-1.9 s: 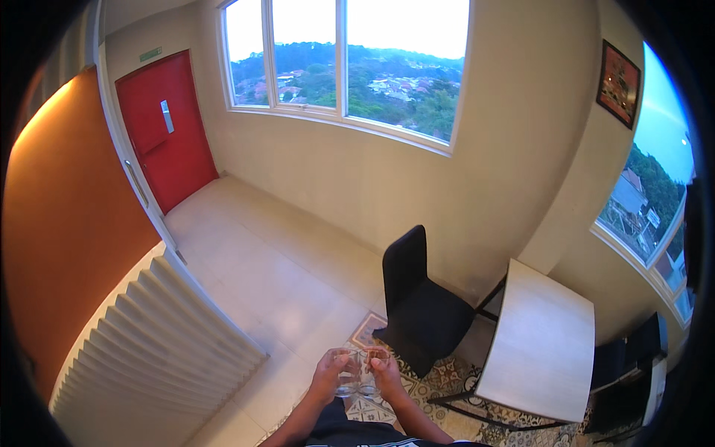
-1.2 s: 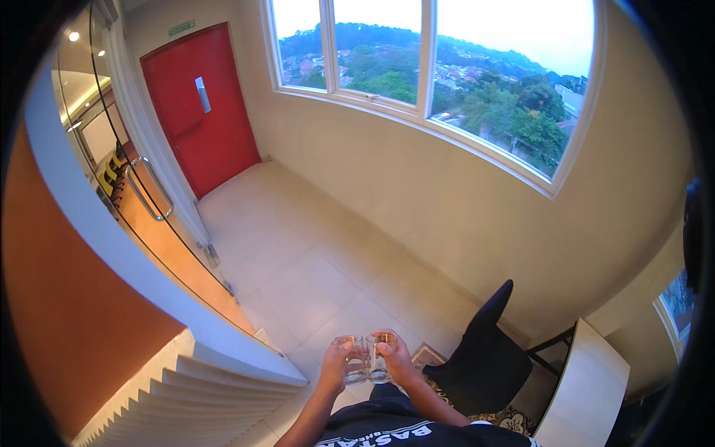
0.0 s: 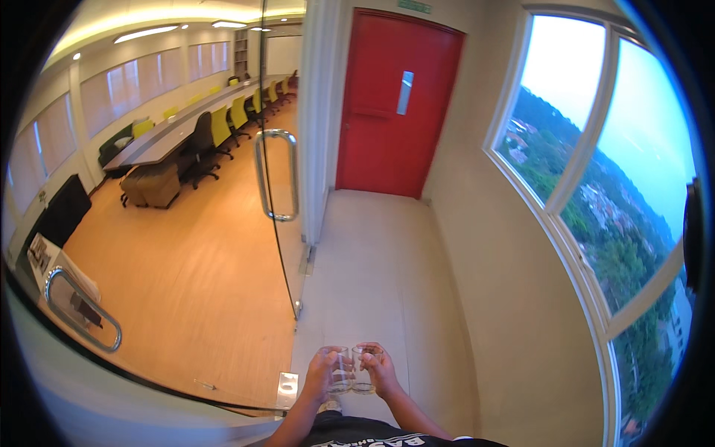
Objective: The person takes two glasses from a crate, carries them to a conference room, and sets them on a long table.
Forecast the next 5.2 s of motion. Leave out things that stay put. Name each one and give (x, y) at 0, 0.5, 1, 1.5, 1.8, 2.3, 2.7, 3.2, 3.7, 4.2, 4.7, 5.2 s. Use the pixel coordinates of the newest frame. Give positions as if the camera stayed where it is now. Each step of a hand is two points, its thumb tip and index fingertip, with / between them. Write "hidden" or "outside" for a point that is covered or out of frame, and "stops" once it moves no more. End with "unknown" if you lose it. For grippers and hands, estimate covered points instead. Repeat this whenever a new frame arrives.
clear drinking glass: (340, 370) (264, 328) (224, 277) (188, 249) (166, 231) (168, 208) (176, 181) (181, 163) (186, 149) (202, 137) (217, 124) (232, 113)
clear drinking glass: (363, 369) (282, 317) (238, 266) (199, 241) (178, 225) (179, 203) (184, 178) (189, 160) (193, 146) (209, 135) (223, 122) (237, 111)
left hand: (333, 354)/(338, 351) (254, 316)/(259, 314) (212, 266)/(216, 270) (177, 242)/(182, 246) (158, 225)/(164, 229) (165, 200)/(168, 204) (173, 175)/(176, 178) (179, 159)/(181, 161) (186, 144)/(188, 147) (203, 132)/(205, 135) (218, 120)/(219, 123) (234, 109)/(235, 111)
right hand: (363, 356)/(360, 346) (275, 306)/(270, 303) (228, 259)/(225, 262) (191, 235)/(191, 238) (173, 219)/(173, 222) (176, 198)/(176, 199) (182, 172)/(183, 175) (189, 155)/(190, 157) (192, 142)/(194, 145) (209, 131)/(210, 133) (225, 119)/(226, 121) (238, 109)/(240, 110)

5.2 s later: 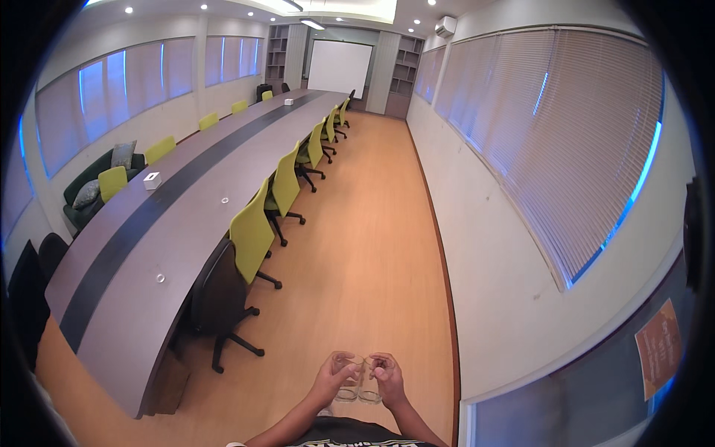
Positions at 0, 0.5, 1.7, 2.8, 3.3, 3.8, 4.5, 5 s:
clear drinking glass: (347, 379) (350, 312) (360, 206) (303, 238) (266, 313) (228, 383) (136, 428) hidden
clear drinking glass: (371, 379) (370, 313) (375, 207) (306, 225) (260, 293) (214, 364) (128, 408) outside
left hand: (352, 366)/(351, 358) (355, 298)/(353, 296) (364, 197)/(361, 200) (297, 232)/(288, 239) (257, 309)/(246, 319) (216, 383)/(212, 394) (125, 429)/(128, 432) unknown
right hand: (374, 369)/(372, 358) (374, 301)/(370, 297) (375, 199)/(373, 201) (300, 221)/(289, 224) (255, 294)/(240, 298) (208, 369)/(198, 377) (121, 410)/(118, 412) unknown

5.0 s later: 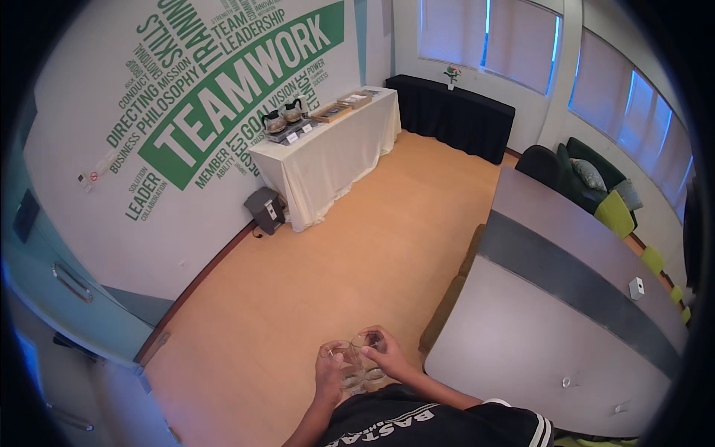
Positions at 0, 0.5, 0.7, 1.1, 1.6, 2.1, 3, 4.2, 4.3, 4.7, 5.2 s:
clear drinking glass: (345, 367) (340, 275) (354, 231) (372, 186) (389, 146) (413, 127) (441, 105) (481, 100) (487, 101) (505, 110) (533, 119)
clear drinking glass: (370, 355) (364, 273) (373, 233) (388, 188) (403, 147) (426, 129) (450, 110) (488, 103) (493, 106) (508, 115) (535, 124)
left hand: (341, 353)/(341, 344) (339, 263)/(341, 261) (356, 221)/(355, 221) (371, 175)/(372, 179) (391, 139)/(392, 142) (417, 122)/(419, 127) (443, 102)/(443, 105) (483, 98)/(485, 101) (489, 99)/(491, 103) (508, 109)/(509, 113) (535, 118)/(537, 123)
right hand: (361, 349)/(363, 335) (356, 267)/(360, 257) (369, 227)/(373, 219) (386, 183)/(390, 179) (400, 143)/(406, 142) (423, 126)/(430, 127) (449, 108)/(453, 108) (487, 101)/(491, 103) (493, 103)/(497, 105) (510, 113)/(514, 117) (537, 123)/(540, 127)

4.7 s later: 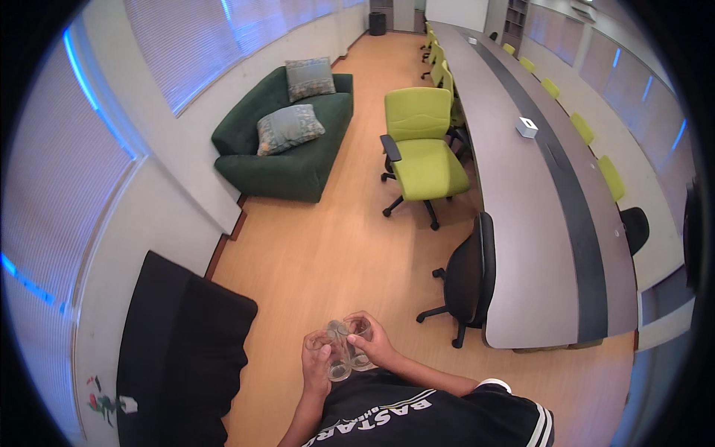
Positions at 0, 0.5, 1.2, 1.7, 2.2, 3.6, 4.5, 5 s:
clear drinking glass: (332, 356) (326, 241) (410, 171) (485, 166) (518, 180) (508, 200) (498, 191) (457, 151)
clear drinking glass: (356, 344) (351, 238) (431, 180) (498, 186) (526, 215) (511, 267) (509, 259) (509, 259)
left hand: (327, 346)/(323, 333) (323, 229)/(328, 227) (416, 164)/(417, 164) (488, 170)/(495, 167) (516, 184)/(527, 184) (508, 205)/(517, 202) (497, 196)/(505, 193) (457, 152)/(465, 152)
right hand: (348, 337)/(347, 320) (346, 231)/(351, 222) (426, 174)/(437, 171) (494, 181)/(506, 186) (519, 211)/(534, 223) (500, 265)/(516, 272) (508, 223)/(531, 234) (445, 150)/(467, 152)

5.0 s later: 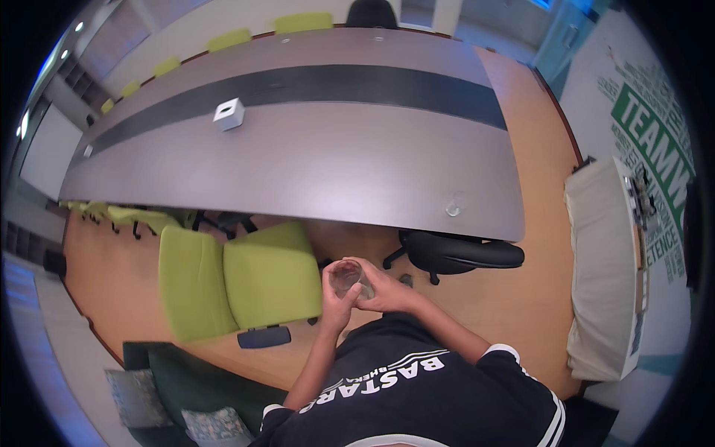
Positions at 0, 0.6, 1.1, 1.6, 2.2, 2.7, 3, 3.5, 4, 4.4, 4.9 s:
clear drinking glass: (350, 279) (285, 326) (262, 304) (264, 327) (273, 336) (295, 335) (303, 325) (308, 316) (315, 299) (309, 292) (286, 256)
lime green office chair with armrests: (238, 280) (238, 280) (238, 280) (233, 279) (235, 283) (242, 286) (243, 293) (257, 282) (256, 261) (254, 244) (248, 231)
left hand: (361, 284)/(344, 262) (267, 345)/(245, 332) (191, 342)/(178, 339) (191, 307)/(185, 298) (202, 316)/(196, 308) (229, 328)/(216, 330) (232, 332)/(208, 321) (240, 329)/(238, 317) (241, 296)/(241, 288) (246, 267)/(246, 260) (241, 252)/(239, 240)
right hand: (353, 302)/(350, 259) (275, 352)/(256, 325) (244, 327)/(231, 300) (232, 349)/(235, 322) (240, 361)/(245, 335) (264, 362)/(271, 335) (276, 353)/(281, 326) (283, 343)/(289, 315) (287, 323)/(297, 295) (273, 306)/(288, 282) (246, 264)/(262, 240)

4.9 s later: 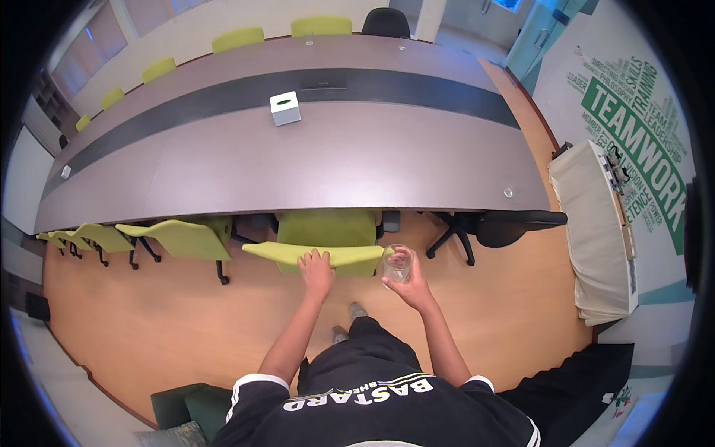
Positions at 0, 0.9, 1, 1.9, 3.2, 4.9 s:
clear drinking glass: (397, 264) (323, 197) (322, 197) (319, 176) (319, 170) hidden
left hand: (331, 269)/(326, 257) (326, 191)/(315, 177) (325, 189)/(314, 175) (320, 172)/(310, 159) (282, 317)/(282, 320) (521, 272)/(517, 273)
right hand: (384, 279)/(398, 250) (324, 193)/(328, 175) (323, 191)/(328, 173) (341, 202)/(346, 184) (410, 350)/(419, 346) (501, 349)/(506, 344)

